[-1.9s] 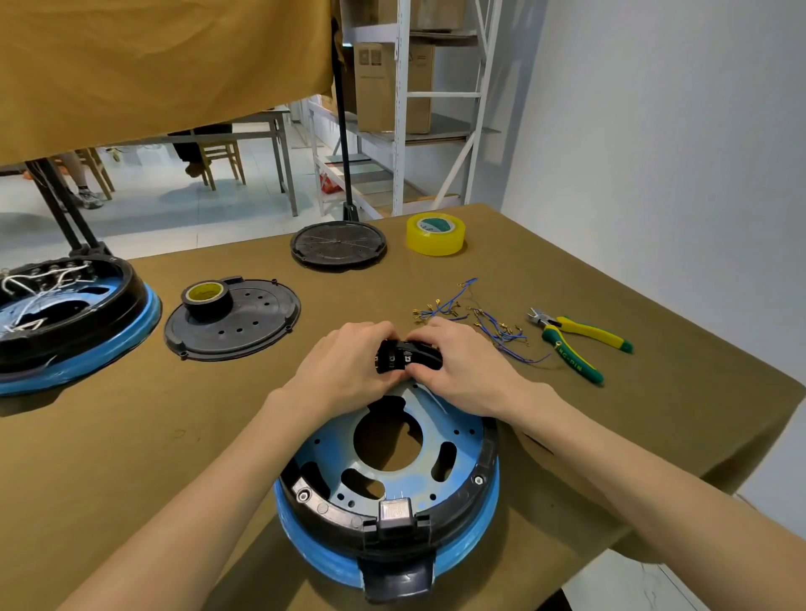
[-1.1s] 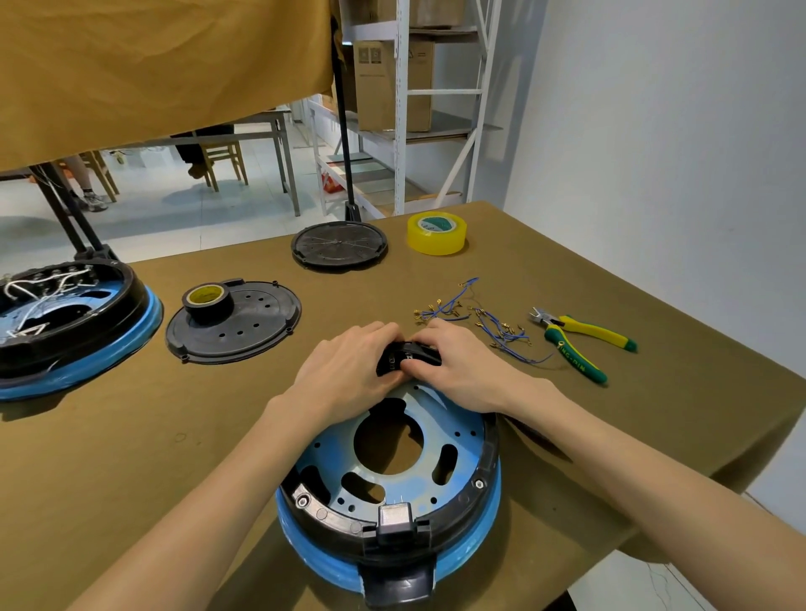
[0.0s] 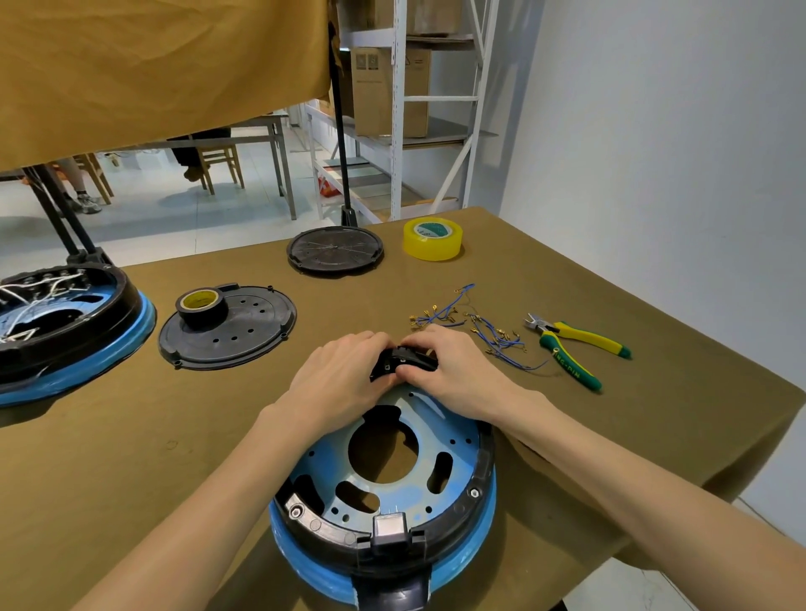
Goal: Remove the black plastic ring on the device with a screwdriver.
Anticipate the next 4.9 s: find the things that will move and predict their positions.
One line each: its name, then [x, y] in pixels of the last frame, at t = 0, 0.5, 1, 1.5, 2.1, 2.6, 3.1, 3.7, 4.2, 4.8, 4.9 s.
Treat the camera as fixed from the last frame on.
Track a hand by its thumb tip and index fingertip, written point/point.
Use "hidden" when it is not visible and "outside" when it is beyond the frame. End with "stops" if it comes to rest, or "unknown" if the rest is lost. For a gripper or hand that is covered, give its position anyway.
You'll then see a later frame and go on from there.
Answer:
round blue device with black plastic ring: [383, 479] [383, 480] [382, 481] [375, 494] [369, 465] [369, 461] [361, 474] [376, 480] stops
small black and red rocker switch: [403, 359] [403, 359] [403, 365] [386, 374] [446, 357] [485, 345] [476, 347] stops
left hand: [402, 368]/[394, 351] [406, 371]/[395, 353] [405, 375]/[397, 353] [396, 381]/[379, 330] [384, 359]/[414, 332] [401, 353]/[427, 340] [403, 371]/[405, 334] [378, 385]/[387, 359] [394, 370]/[392, 344] [393, 367]/[390, 356] [393, 367]/[391, 355]
right hand: [397, 363]/[395, 354] [399, 364]/[397, 357] [398, 367]/[397, 351] [395, 362]/[384, 348] [460, 375]/[440, 369] [494, 346]/[485, 340] [416, 388]/[415, 366] [388, 387]/[390, 361] [383, 389]/[388, 367] [385, 382]/[397, 374] [385, 380]/[396, 372]

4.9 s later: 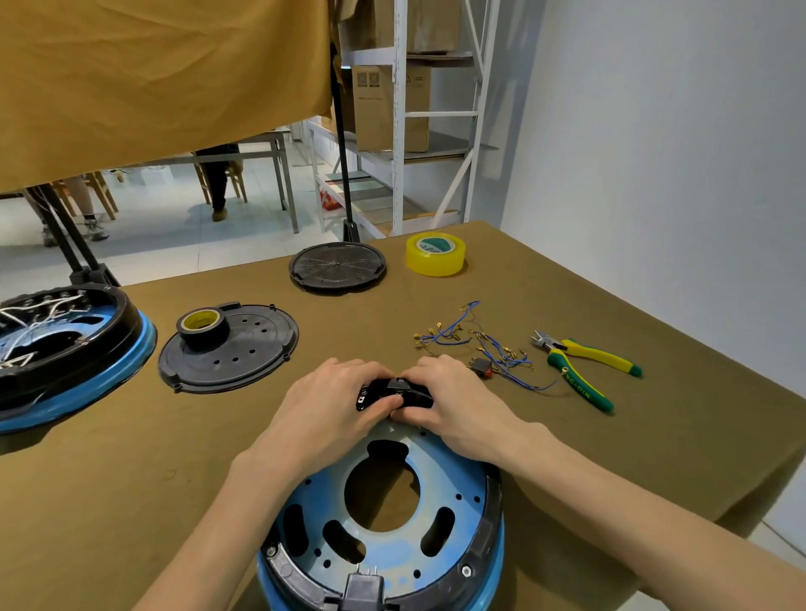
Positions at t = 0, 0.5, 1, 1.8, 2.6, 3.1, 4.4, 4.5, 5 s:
round blue device with black plastic ring: [382, 509] [381, 509] [382, 510] [381, 512] [376, 516] [338, 458] [308, 424] stops
left hand: [398, 391]/[395, 378] [398, 392]/[395, 380] [400, 395]/[395, 379] [399, 391]/[393, 383] [441, 429]/[413, 431] [459, 449]/[417, 437] [401, 433]/[403, 418] [403, 431]/[407, 418] [403, 427]/[403, 413]
right hand: [390, 405]/[401, 395] [391, 406]/[402, 395] [390, 404]/[399, 394] [391, 401]/[400, 397] [434, 404]/[428, 406] [418, 385]/[422, 392] [401, 432]/[400, 431] [398, 430]/[400, 428] [401, 416]/[404, 425]

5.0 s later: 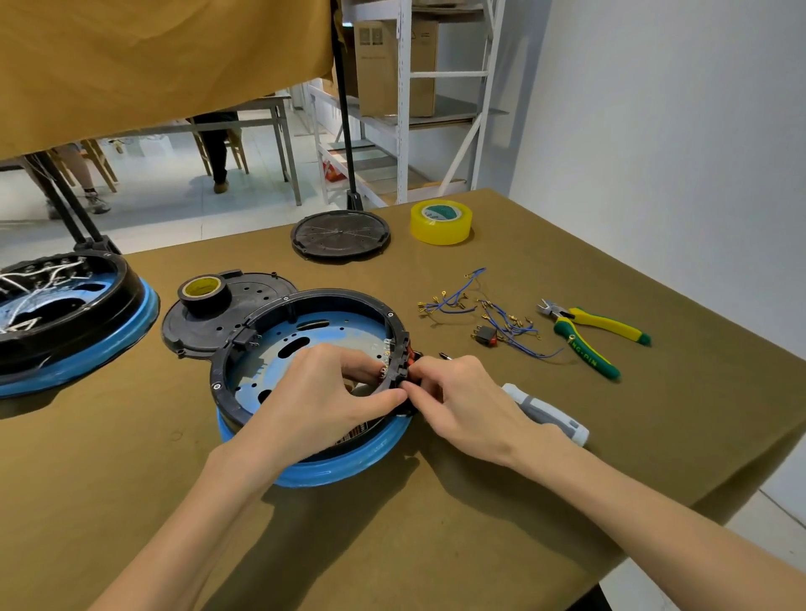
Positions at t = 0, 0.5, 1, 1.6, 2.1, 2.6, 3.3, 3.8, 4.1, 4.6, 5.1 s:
left hand: [406, 391]/[406, 377] [404, 388]/[397, 376] [403, 386]/[403, 375] [406, 385]/[403, 368] [405, 383]/[392, 368] stops
right hand: [404, 381]/[407, 390] [402, 380]/[406, 382] [403, 382]/[409, 383] [404, 385]/[406, 383] [406, 385]/[416, 390] [391, 368]/[402, 396] [379, 369]/[406, 398] [380, 367]/[411, 387] [374, 365]/[413, 399] [385, 364]/[413, 394] [407, 367]/[428, 397]

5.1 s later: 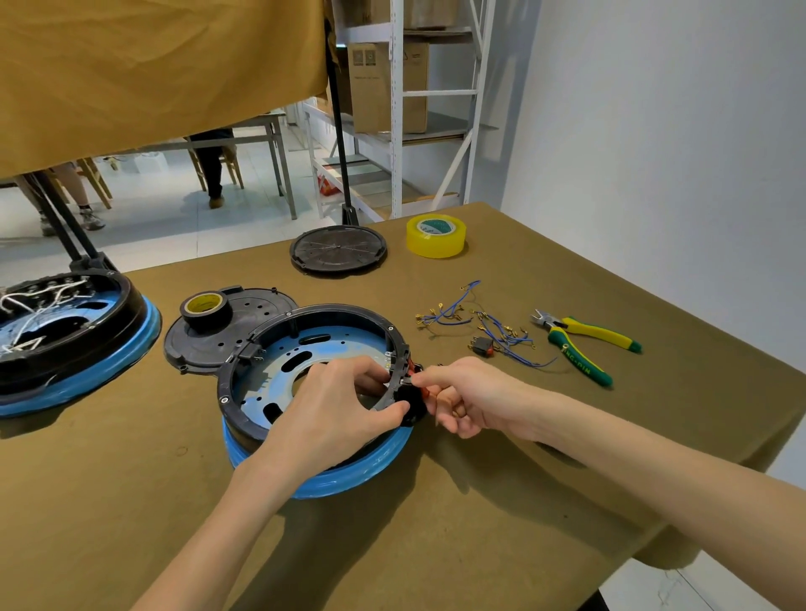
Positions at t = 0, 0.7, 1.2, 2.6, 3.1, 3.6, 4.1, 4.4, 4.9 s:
left hand: [408, 399]/[397, 382] [416, 393]/[400, 355] [406, 388]/[395, 369] [404, 388]/[412, 379] [406, 387]/[406, 372] [404, 389]/[406, 369] [418, 386]/[418, 377] [411, 387]/[415, 372] [411, 388]/[405, 366]
right hand: [408, 378]/[429, 407] [428, 346]/[444, 380] [381, 359]/[413, 393] [387, 364]/[414, 386] [403, 359]/[406, 399] [407, 364]/[411, 399] [416, 368]/[435, 401] [406, 360]/[428, 398] [400, 361]/[424, 390]

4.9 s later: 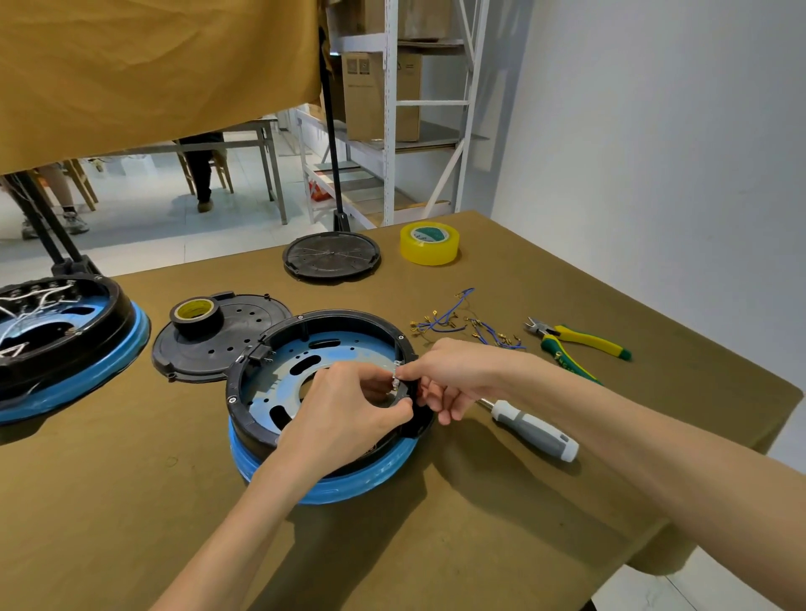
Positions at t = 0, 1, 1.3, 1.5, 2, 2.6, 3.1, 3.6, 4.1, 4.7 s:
left hand: [408, 396]/[401, 374] [412, 396]/[403, 391] [411, 396]/[406, 378] [407, 398]/[406, 379] [408, 393]/[415, 390] [401, 392]/[408, 394] [409, 394]/[402, 375] [408, 389]/[406, 378] stops
right hand: [397, 369]/[420, 398] [393, 368]/[420, 401] [392, 369]/[420, 395] [393, 368]/[415, 400] [388, 370]/[421, 389] [386, 373]/[411, 386] [412, 396]/[415, 386] [408, 381]/[418, 393] stops

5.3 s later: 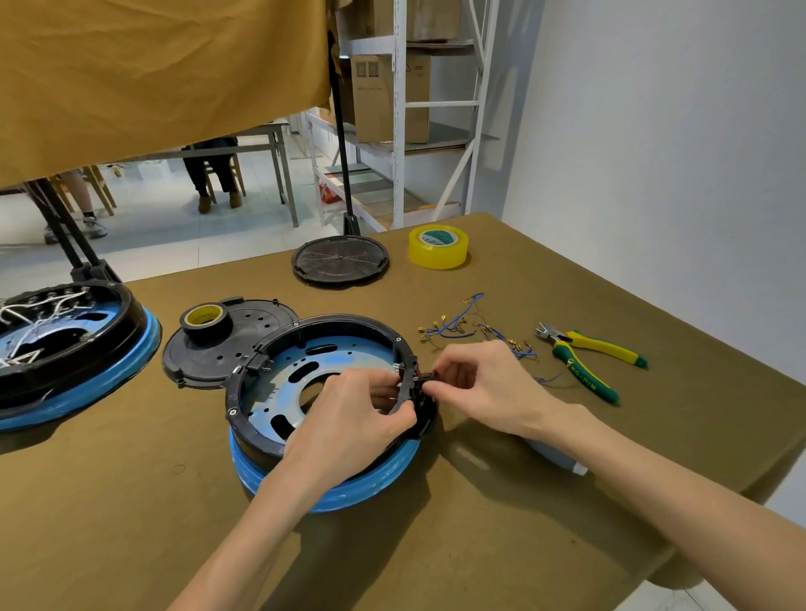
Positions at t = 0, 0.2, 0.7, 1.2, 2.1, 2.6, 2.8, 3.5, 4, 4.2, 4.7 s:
small black and red rocker switch: [428, 380] [477, 348] [485, 345] [494, 341] stops
left hand: [412, 399]/[418, 383] [412, 398]/[415, 373] [417, 398]/[394, 354] [418, 373]/[410, 378] [409, 393]/[407, 388] [400, 399]/[407, 397] [400, 397]/[407, 395] [402, 395]/[400, 387] [408, 392]/[400, 398] [409, 392]/[395, 382] [405, 392]/[401, 385]
right hand: [427, 383]/[433, 383] [469, 347]/[474, 346] [421, 384]/[420, 371] [417, 381]/[413, 372] [409, 389]/[415, 389] [410, 400]/[417, 399] [411, 396]/[417, 398] [409, 403]/[412, 394] [410, 389]/[416, 395] [407, 403]/[412, 391] [413, 396]/[418, 395]

